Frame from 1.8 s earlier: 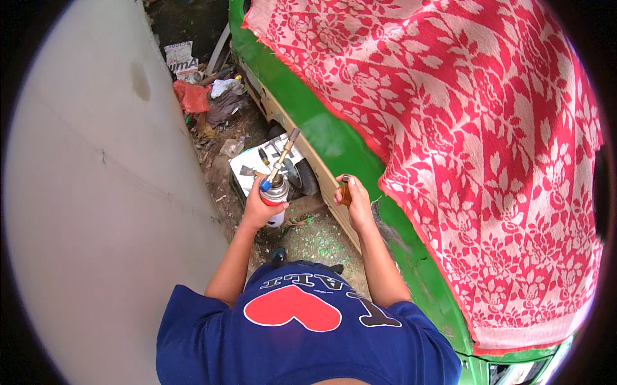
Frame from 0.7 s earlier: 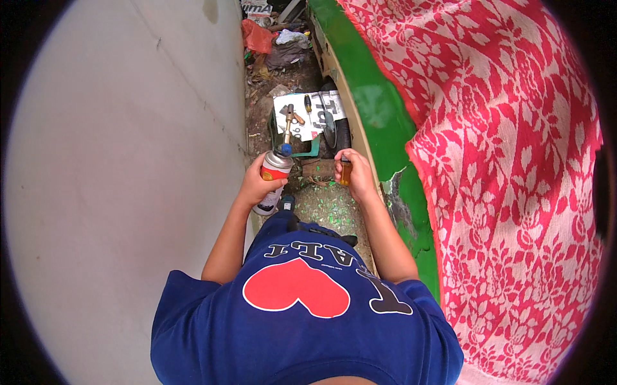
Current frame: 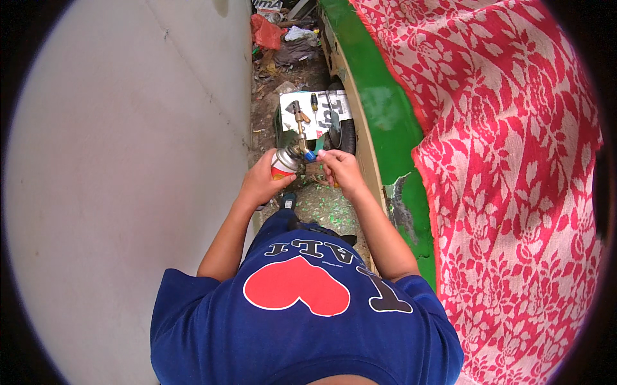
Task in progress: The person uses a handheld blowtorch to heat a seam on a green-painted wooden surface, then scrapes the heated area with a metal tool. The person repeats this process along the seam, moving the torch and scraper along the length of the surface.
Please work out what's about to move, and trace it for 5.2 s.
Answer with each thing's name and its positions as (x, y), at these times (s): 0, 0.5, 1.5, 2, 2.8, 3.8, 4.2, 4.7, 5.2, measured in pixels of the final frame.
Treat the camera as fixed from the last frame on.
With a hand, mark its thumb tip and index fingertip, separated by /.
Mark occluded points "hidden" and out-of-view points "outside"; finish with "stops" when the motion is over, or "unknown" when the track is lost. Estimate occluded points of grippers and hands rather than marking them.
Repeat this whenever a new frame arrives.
orange lighter: (334, 176) (326, 176) (326, 184) (327, 192) (325, 174) (326, 170) (330, 170) (327, 185) (327, 169)
right hand: (320, 152)/(319, 163) (311, 159)/(309, 169) (308, 166)/(309, 177) (314, 169)/(312, 183) (310, 171)/(320, 172) (310, 173)/(324, 172) (313, 169)/(317, 174) (323, 159)/(311, 172) (308, 167)/(312, 169)

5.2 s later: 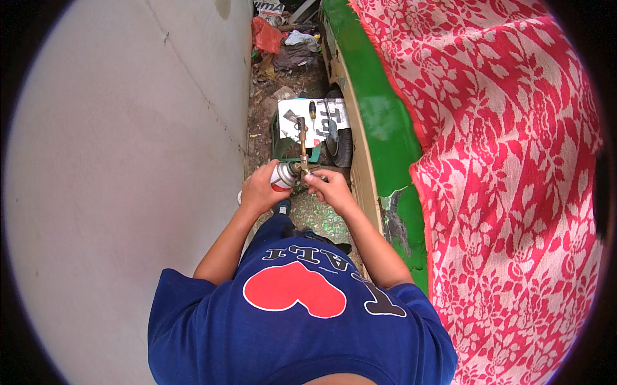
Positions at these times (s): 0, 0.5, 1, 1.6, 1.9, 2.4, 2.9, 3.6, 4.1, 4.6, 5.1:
gas canister blowtorch: (284, 175) (283, 175) (284, 174) (288, 176) (288, 175) (287, 177) (288, 178) (267, 165) (256, 147) (273, 139) (269, 136)
orange lighter: (324, 182) (321, 179) (323, 181) (320, 197) (325, 178) (328, 179) (327, 180) (337, 190) (354, 184) (335, 155) (342, 147)
left hand: (290, 190)/(278, 163) (287, 189)/(277, 162) (289, 188)/(277, 161) (297, 190)/(282, 162) (296, 190)/(280, 162) (296, 192)/(281, 163) (295, 192)/(281, 164) (280, 176)/(265, 156) (272, 156)/(252, 131) (283, 150)/(269, 124) (274, 150)/(263, 129)
right hand: (306, 179)/(309, 182) (303, 182)/(316, 178) (306, 179)/(308, 179) (317, 169)/(307, 183) (308, 173)/(308, 181) (310, 174)/(311, 178) (311, 180)/(314, 183) (327, 166)/(323, 172) (350, 159)/(342, 166) (328, 131)/(321, 138) (340, 122)/(331, 129)

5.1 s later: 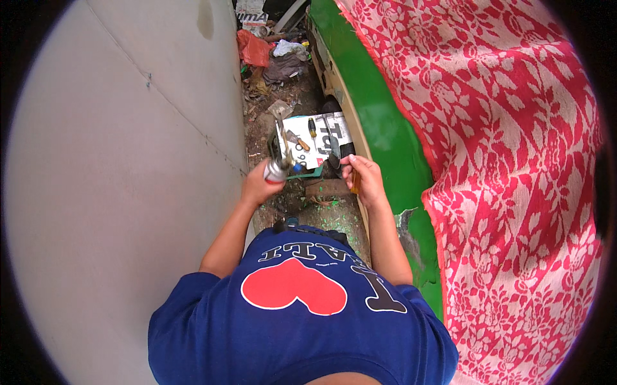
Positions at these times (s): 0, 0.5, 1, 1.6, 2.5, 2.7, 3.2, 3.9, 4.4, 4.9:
gas canister blowtorch: (277, 169) (264, 202) (274, 224) (283, 214) (281, 196) (280, 196) (283, 194) stops
orange lighter: (355, 181) (366, 184) (364, 201) (358, 189) (331, 196) (323, 186) (326, 188) (326, 181) stops
left hand: (284, 184)/(269, 162) (269, 216)/(256, 203) (281, 237)/(264, 224) (303, 221)/(269, 200) (291, 208)/(269, 184) stops
right hand: (351, 156)/(342, 163) (357, 161)/(349, 169) (351, 180)/(345, 189) (345, 167)/(337, 176) (308, 193)/(310, 195) (307, 196)/(316, 185) (306, 196)/(314, 190) (309, 190)/(314, 183) stops

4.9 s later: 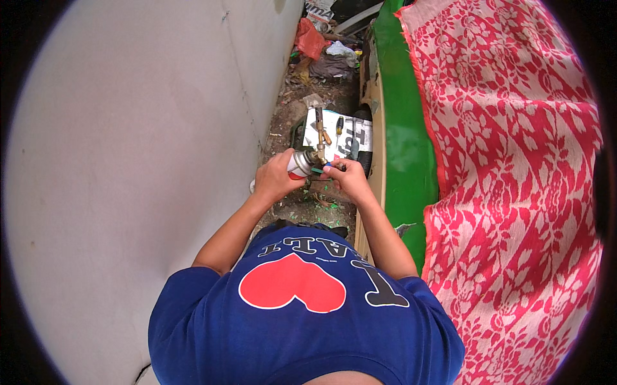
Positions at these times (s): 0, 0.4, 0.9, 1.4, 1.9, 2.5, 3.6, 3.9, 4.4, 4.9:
gas canister blowtorch: (301, 164) (300, 165) (298, 166) (295, 179) (307, 186) (314, 191) (285, 180) (277, 165) (298, 174) (315, 191)
orange lighter: (341, 168) (336, 167) (337, 169) (340, 184) (344, 209) (348, 216) (343, 211) (366, 205) (369, 207) (349, 186)
left hand: (302, 178)/(291, 151) (301, 179)/(290, 151) (303, 180)/(291, 151) (299, 195)/(289, 166) (310, 201)/(301, 172) (317, 207)/(312, 177) (297, 196)/(284, 168) (297, 184)/(281, 149) (308, 191)/(297, 157) (316, 205)/(313, 174)
right hand: (324, 170)/(327, 169) (322, 169)/(330, 166) (321, 168)/(327, 166) (324, 180)/(326, 185) (333, 188)/(328, 194) (340, 193)/(334, 200) (337, 188)/(331, 191) (367, 177)/(356, 178) (367, 182)/(356, 182) (330, 185)/(341, 188)

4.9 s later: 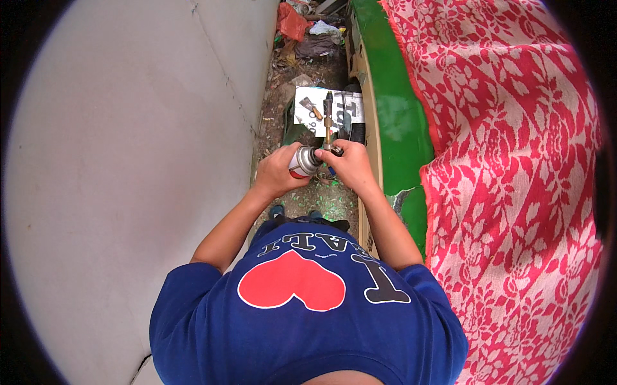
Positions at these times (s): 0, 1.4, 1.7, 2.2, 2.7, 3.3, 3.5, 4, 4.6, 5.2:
gas canister blowtorch: (304, 162) (297, 159) (294, 150) (292, 153) (288, 156) (289, 158) (288, 158) (279, 161) (271, 171) (275, 173)
orange lighter: (337, 152) (355, 150) (334, 153) (336, 167) (326, 160) (325, 161) (323, 159) (330, 161) (304, 126) (303, 124)
left hand: (307, 176)/(300, 144) (300, 178)/(298, 145) (299, 168)/(290, 137) (299, 170)/(286, 139) (294, 172)/(281, 141) (295, 173)/(283, 143) (293, 173)/(281, 143) (288, 177)/(276, 148) (279, 188)/(272, 158) (282, 190)/(276, 159)
right hand: (317, 153)/(330, 155) (350, 131)/(340, 132) (317, 150)/(325, 162) (320, 153)/(316, 162) (315, 156)/(312, 164) (314, 158)/(311, 167) (309, 160)/(310, 167) (323, 146)/(316, 148) (297, 111)/(296, 128) (303, 110)/(296, 121)

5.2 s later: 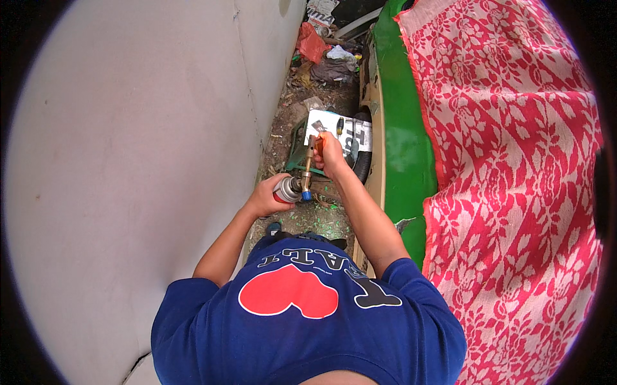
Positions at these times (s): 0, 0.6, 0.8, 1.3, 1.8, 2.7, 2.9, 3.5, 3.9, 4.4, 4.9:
gas canister blowtorch: (287, 190) (289, 186) (289, 183) (295, 179) (295, 178) (295, 176) (295, 176) (296, 175) (297, 175) (295, 173) (292, 187)
orange lighter: (320, 146) (333, 162) (331, 171) (329, 183) (329, 186) (331, 194) (330, 194) (329, 195) (331, 180) (330, 179) (343, 150)
left hand: (292, 207)/(290, 177) (293, 203)/(288, 172) (294, 200)/(286, 169) (299, 195)/(289, 165) (299, 193)/(289, 164) (301, 191)/(292, 161) (300, 191)/(291, 162) (302, 190)/(291, 160) (302, 190)/(291, 161) (300, 187)/(290, 159) (295, 205)/(295, 173)
right hand: (321, 133)/(314, 143) (334, 147)/(323, 154) (319, 171)/(323, 175) (314, 186)/(322, 192) (316, 183)/(321, 190) (321, 180)/(318, 190) (321, 180)/(317, 189) (324, 176)/(315, 185) (318, 178)/(320, 185) (318, 177)/(323, 180) (343, 135)/(335, 150)

